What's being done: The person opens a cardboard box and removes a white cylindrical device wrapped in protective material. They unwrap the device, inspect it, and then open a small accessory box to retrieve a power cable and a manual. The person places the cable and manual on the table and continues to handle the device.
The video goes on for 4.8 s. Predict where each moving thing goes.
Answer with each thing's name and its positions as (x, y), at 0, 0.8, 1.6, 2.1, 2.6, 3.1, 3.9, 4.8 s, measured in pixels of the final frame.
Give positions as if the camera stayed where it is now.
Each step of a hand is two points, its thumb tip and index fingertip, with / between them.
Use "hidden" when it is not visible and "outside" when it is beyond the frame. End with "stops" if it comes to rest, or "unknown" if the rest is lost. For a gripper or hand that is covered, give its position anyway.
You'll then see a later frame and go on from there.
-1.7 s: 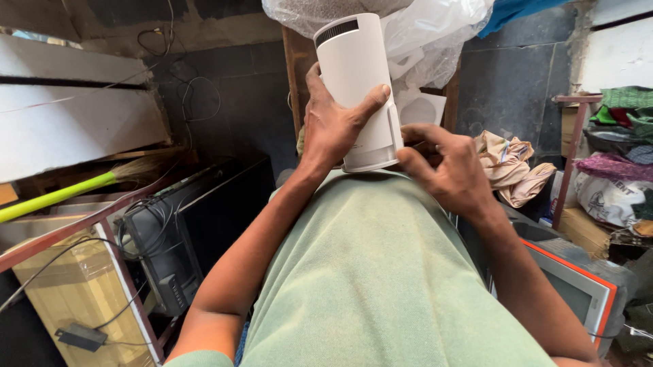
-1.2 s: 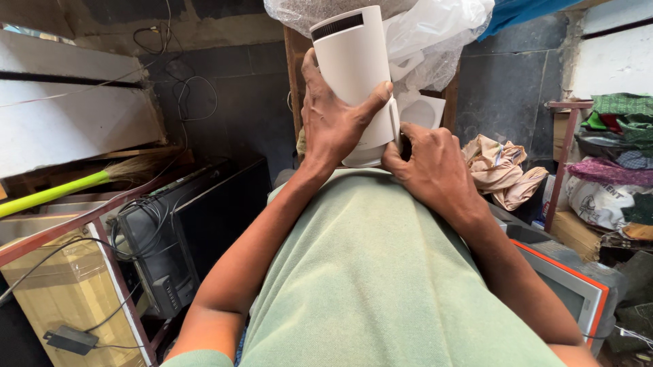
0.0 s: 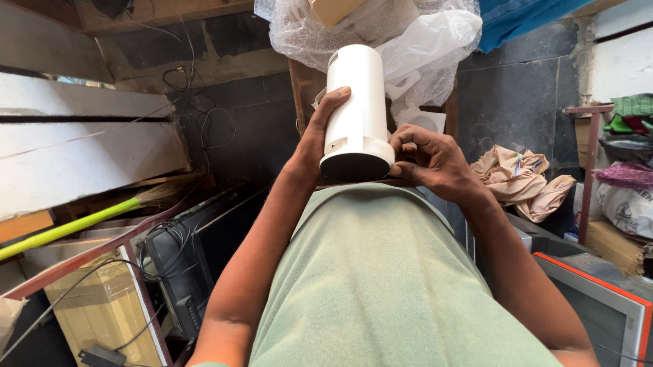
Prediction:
white cylindrical projector: (357, 112) (360, 123) (345, 100) (330, 92) (334, 92) (334, 89) (396, 114) (378, 118)
left hand: (344, 93)/(363, 105) (344, 105)/(367, 115) (342, 87)/(323, 79) (325, 89)/(326, 79) (332, 97)/(323, 80) (325, 95)/(324, 81) (395, 165)/(399, 61) (387, 145)/(413, 80)
right hand: (393, 172)/(387, 155) (393, 175)/(393, 162) (362, 169)/(391, 100) (356, 148)/(410, 73) (371, 133)/(419, 50) (365, 131)/(421, 62) (423, 149)/(460, 65) (467, 172)/(456, 96)

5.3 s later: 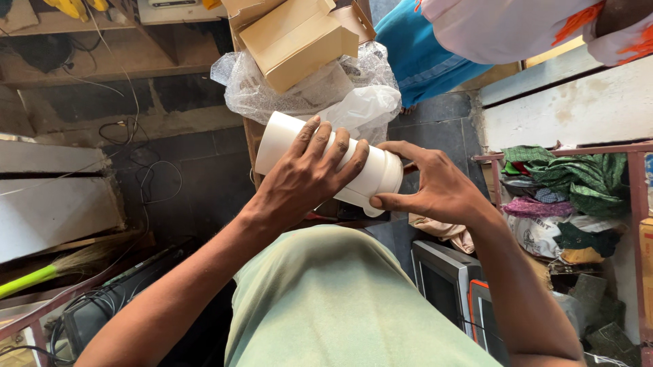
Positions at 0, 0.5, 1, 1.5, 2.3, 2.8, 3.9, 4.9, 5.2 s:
white cylindrical projector: (329, 163) (328, 166) (329, 193) (321, 205) (296, 153) (294, 99) (304, 115) (312, 135) (310, 136)
small white accessory box: (335, 195) (335, 195) (335, 195) (335, 195) (335, 195) (316, 151) (380, 154) (381, 139) (379, 139)
black power cable bundled with wrapped remote: hidden hidden hidden hidden hidden hidden (363, 144) (374, 116) (373, 114)
left hand: (335, 166)/(361, 141) (343, 195)/(361, 147) (338, 225)/(347, 162) (334, 240)/(341, 186) (282, 150)/(311, 138) (312, 111)/(284, 77) (316, 133)/(315, 92) (310, 162)/(311, 118) (307, 163)/(304, 121)
right hand: (375, 210)/(379, 151) (375, 206)/(385, 154) (372, 231)/(364, 155) (372, 226)/(355, 157) (362, 153)/(352, 138) (313, 190)/(329, 144) (367, 211)/(403, 167) (357, 189)/(402, 154) (356, 188)/(401, 154)

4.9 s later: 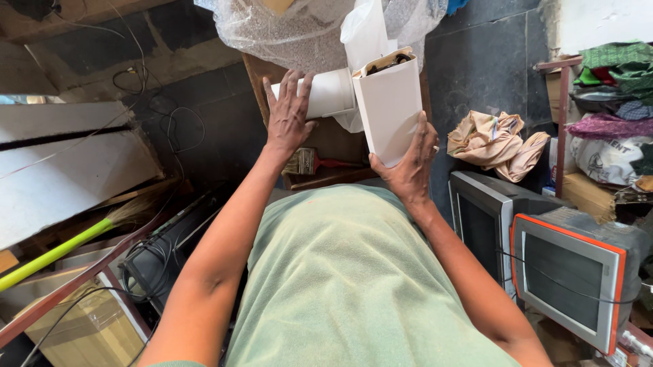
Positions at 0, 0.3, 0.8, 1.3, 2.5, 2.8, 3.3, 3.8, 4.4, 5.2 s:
small white accessory box: (391, 109) (388, 108) (375, 104) (342, 143) (328, 160) (319, 162) (279, 161) (261, 159) (263, 152) (288, 176)
black power cable bundled with wrapped remote: (388, 65) (385, 62) (372, 56) hidden (421, 120) (421, 124) (433, 116) (430, 111) (416, 107) (418, 109)
coiled black HDMI cable: hidden hidden hidden hidden hidden hidden (328, 147) (301, 133) (303, 127) (348, 163)
left hand: (316, 126)/(311, 74) (313, 128)/(302, 80) (371, 124)/(361, 101) (340, 135)/(352, 112) (335, 154)/(341, 135) (327, 157)/(334, 138) (281, 156)/(289, 141) (255, 154)/(262, 135) (254, 150)/(262, 132) (285, 168)/(296, 154)
right hand: (370, 156)/(423, 112) (369, 155)/(423, 112) (357, 162)/(413, 112) (392, 107)/(387, 89) (437, 106)/(442, 90) (448, 100)/(443, 87) (464, 98)/(464, 89) (460, 94)/(463, 86) (435, 87)/(439, 80) (349, 175)/(335, 161)

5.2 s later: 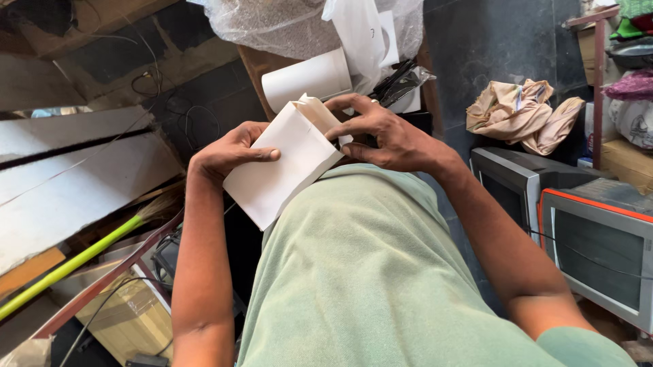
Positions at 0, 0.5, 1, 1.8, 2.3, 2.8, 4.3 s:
small white accessory box: (286, 163) (286, 161) (284, 163) (264, 165) (272, 151) (299, 141) (296, 160)
coiled black HDMI cable: (340, 146) (367, 101) (399, 93) (432, 94) (429, 97) (453, 71) (453, 71)
left hand: (279, 155)/(293, 141) (277, 158)/(291, 143) (275, 158)/(292, 142) (256, 152)/(267, 145) (268, 121)/(275, 121) (319, 112)/(302, 109) (286, 159)/(293, 128)
right hand: (341, 157)/(326, 144) (416, 88)/(411, 86) (451, 87)/(443, 82) (473, 98)/(467, 92) (448, 85)/(448, 85) (349, 114)/(341, 104) (392, 89)/(390, 83)

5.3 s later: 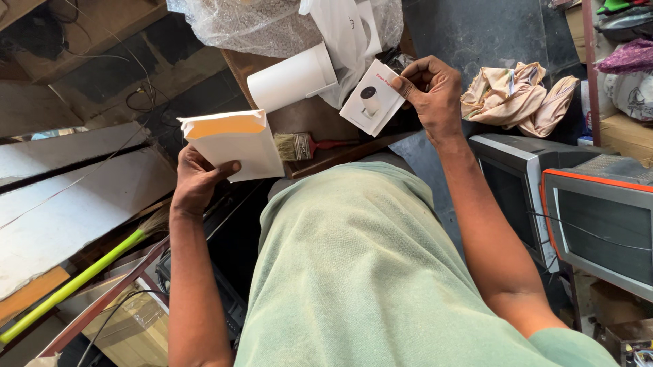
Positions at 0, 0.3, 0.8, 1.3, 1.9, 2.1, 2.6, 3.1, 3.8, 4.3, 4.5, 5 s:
white cylindrical projector: (292, 79) (292, 79) (292, 79) (292, 79) (292, 79) (292, 79) (292, 79) (292, 79) (291, 73) (280, 103) (285, 124) (275, 134)
small white accessory box: (235, 145) (240, 144) (249, 130) (286, 124) (340, 120) (335, 118) (354, 33) (290, 19) stops
small white manual booklet: (374, 98) (374, 99) (369, 102) (354, 116) (349, 124) (347, 126) (342, 134) stops
left hand: (239, 166)/(229, 143) (245, 162)/(239, 146) (244, 144)/(240, 130) (287, 145)/(279, 128) (324, 122)/(326, 111) (318, 122)/(315, 111) (205, 105)/(278, 74) (296, 124)/(273, 80) (297, 104)/(293, 46) (286, 134)/(276, 72) (283, 151)/(287, 96) (262, 147)/(282, 114)
right hand: (392, 79)/(401, 77) (391, 81)/(400, 80) (384, 86)/(393, 86) (362, 105)/(369, 98) (346, 142)/(348, 116) (346, 132)/(351, 120) (387, 39)/(383, 30) (351, 7)/outside (388, 118)/(384, 111) (357, 128)/(359, 74) (327, 130)/(307, 9) (307, 125)/(254, 40)

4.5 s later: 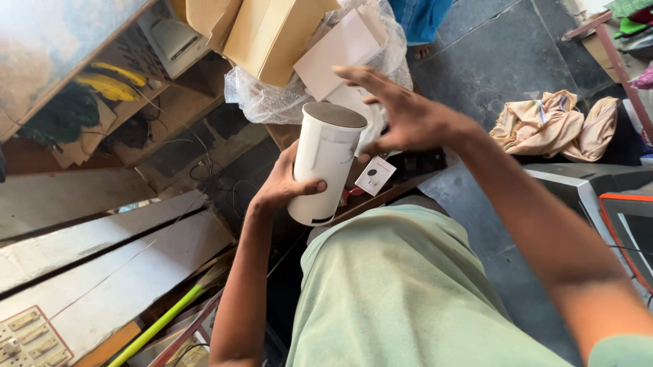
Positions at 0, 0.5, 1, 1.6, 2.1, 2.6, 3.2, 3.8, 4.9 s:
white cylindrical projector: (324, 163) (318, 173) (325, 179) (335, 180) (339, 174) (335, 173) (330, 180) (321, 185) (327, 192)
left hand: (325, 186)/(324, 141) (306, 184)/(320, 157) (305, 188)/(325, 165) (347, 209)/(338, 155) (355, 193)/(338, 147) (357, 192)/(337, 144) (352, 191)/(338, 153) (342, 190)/(317, 130) (336, 207)/(321, 140)
right hand: (361, 164)/(337, 72) (344, 161)/(296, 100) (347, 164)/(314, 116) (360, 184)/(326, 121) (363, 184)/(325, 118) (362, 187)/(330, 123) (363, 186)/(333, 118) (357, 149)/(341, 127) (348, 165)/(341, 143)

